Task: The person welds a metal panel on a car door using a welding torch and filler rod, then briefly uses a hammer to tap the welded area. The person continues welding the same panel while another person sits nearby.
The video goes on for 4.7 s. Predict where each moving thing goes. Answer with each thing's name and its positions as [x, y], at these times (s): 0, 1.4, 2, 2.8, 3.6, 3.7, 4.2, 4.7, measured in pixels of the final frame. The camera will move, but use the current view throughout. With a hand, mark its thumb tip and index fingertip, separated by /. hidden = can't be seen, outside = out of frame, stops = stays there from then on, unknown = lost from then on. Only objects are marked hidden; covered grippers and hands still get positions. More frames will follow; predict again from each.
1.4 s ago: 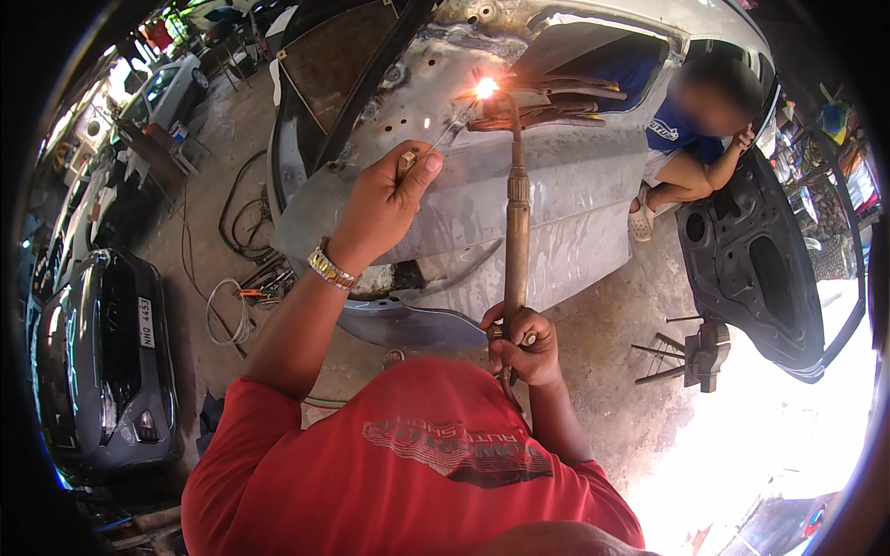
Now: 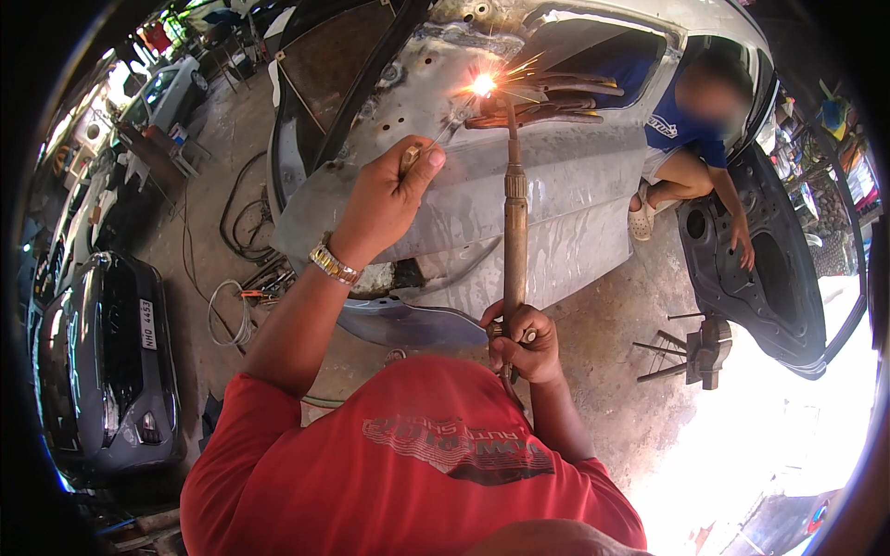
looped metal filler wire: [423, 152] [427, 149] [430, 145] [434, 143] stops
left hand: [440, 154]/[436, 162] [447, 152]/[439, 159] [448, 150]/[441, 155] [453, 148]/[444, 151] [455, 147]/[446, 150] stops

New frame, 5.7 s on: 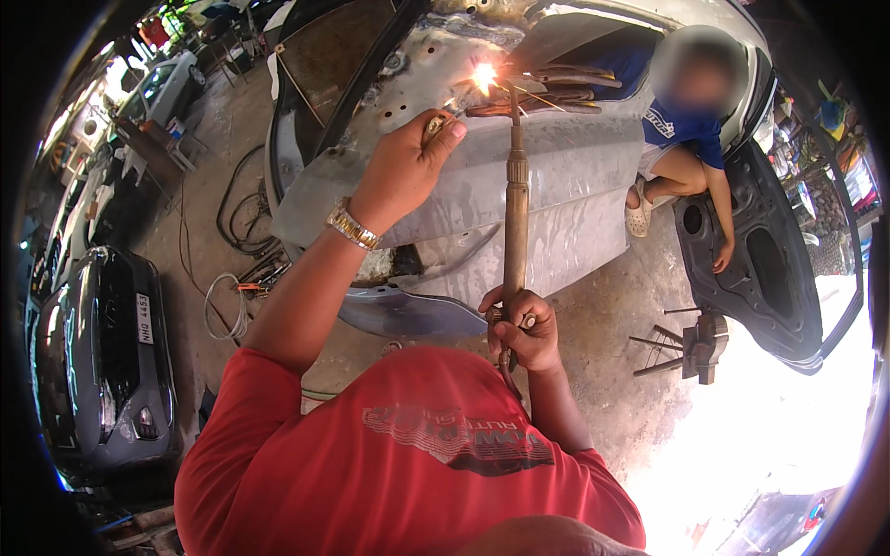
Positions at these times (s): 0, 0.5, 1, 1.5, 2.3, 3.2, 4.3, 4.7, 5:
looped metal filler wire: [441, 122] [441, 120] [443, 120] [442, 120] [423, 137] [482, 190] [483, 181] stops
left hand: [463, 128]/[451, 136] [463, 124]/[450, 132] [464, 124]/[451, 131] [463, 124]/[451, 130] [446, 140]/[438, 162] [518, 213]/[508, 210] [517, 205]/[511, 201] stops

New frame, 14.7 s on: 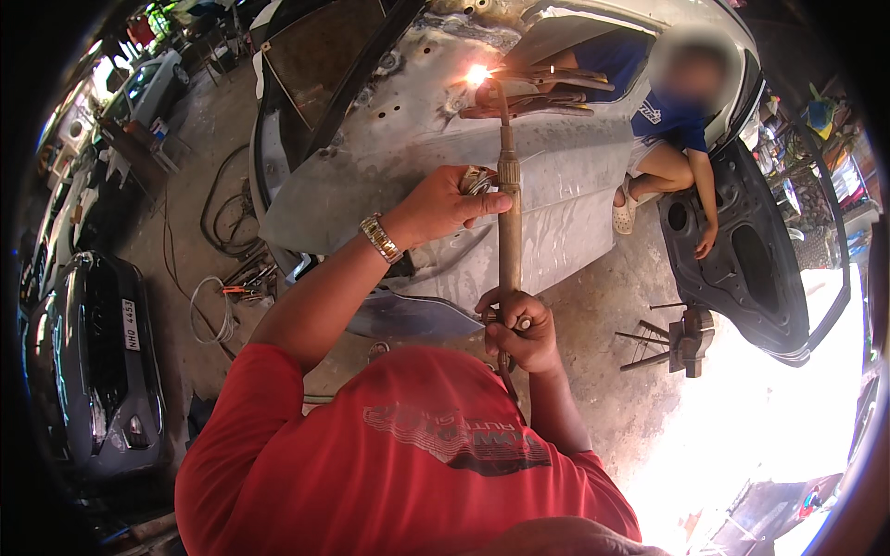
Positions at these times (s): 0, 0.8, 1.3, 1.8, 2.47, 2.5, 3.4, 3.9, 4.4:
looped metal filler wire: [477, 179] [479, 184] [420, 291] [376, 161] [401, 138] [401, 138] [406, 136] stops
left hand: [511, 205]/[506, 198] [511, 200]/[506, 203] [429, 296]/[442, 301] [372, 154]/[395, 160] [400, 130]/[411, 143] [400, 130]/[411, 144] [407, 128]/[414, 147] stops

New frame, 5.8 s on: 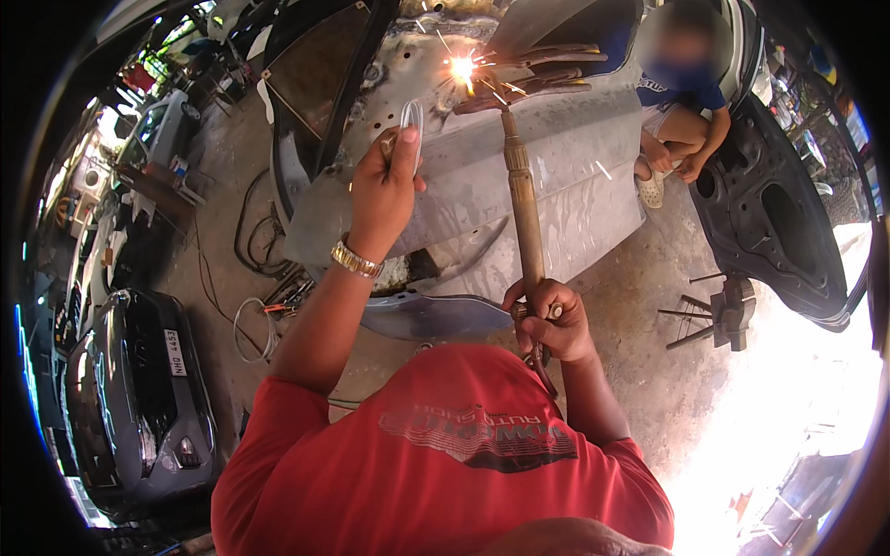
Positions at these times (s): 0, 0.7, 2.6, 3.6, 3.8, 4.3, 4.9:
left hand: [412, 128]/[420, 157] [412, 125]/[419, 158] [416, 131]/[425, 154] [422, 119]/[430, 136] [426, 117]/[433, 132] [424, 125]/[429, 151] [421, 119]/[426, 147]

